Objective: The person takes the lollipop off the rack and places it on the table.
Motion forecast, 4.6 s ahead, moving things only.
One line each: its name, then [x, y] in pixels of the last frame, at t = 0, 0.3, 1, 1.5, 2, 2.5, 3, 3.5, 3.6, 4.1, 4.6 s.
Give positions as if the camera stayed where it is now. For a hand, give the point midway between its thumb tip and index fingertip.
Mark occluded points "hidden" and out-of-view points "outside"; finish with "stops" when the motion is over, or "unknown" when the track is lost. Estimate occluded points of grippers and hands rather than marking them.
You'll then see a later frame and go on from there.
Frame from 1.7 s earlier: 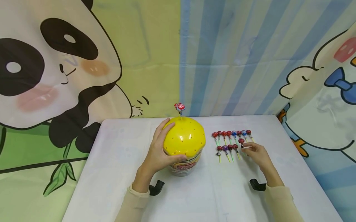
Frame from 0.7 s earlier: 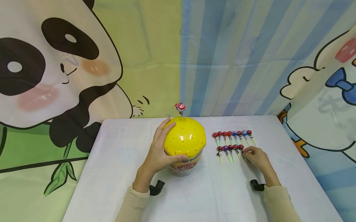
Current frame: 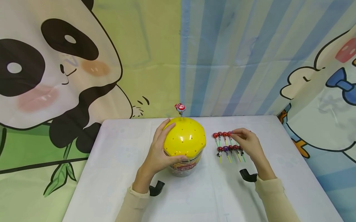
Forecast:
blue lollipop with red logo: [181, 110] [181, 110] [181, 110] [182, 111] [193, 104] [225, 119] [246, 136] [248, 147] [247, 148] stops
right hand: [231, 134] [215, 123] [183, 116] [180, 116] [191, 112] [224, 125] [245, 141] [248, 152] [249, 153] [249, 155] [245, 142]

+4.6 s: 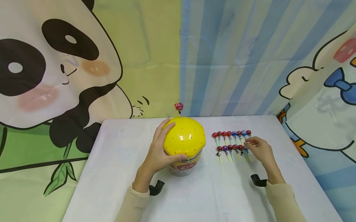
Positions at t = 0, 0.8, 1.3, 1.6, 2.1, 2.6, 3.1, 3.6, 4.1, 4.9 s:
pink and red lollipop: [179, 109] [179, 109] [179, 109] [179, 109] [179, 108] [194, 105] [223, 120] [247, 135] [253, 144] [253, 149]
right hand: [245, 142] [196, 115] [181, 112] [179, 113] [178, 113] [193, 112] [223, 128] [246, 140] [254, 150] [255, 155]

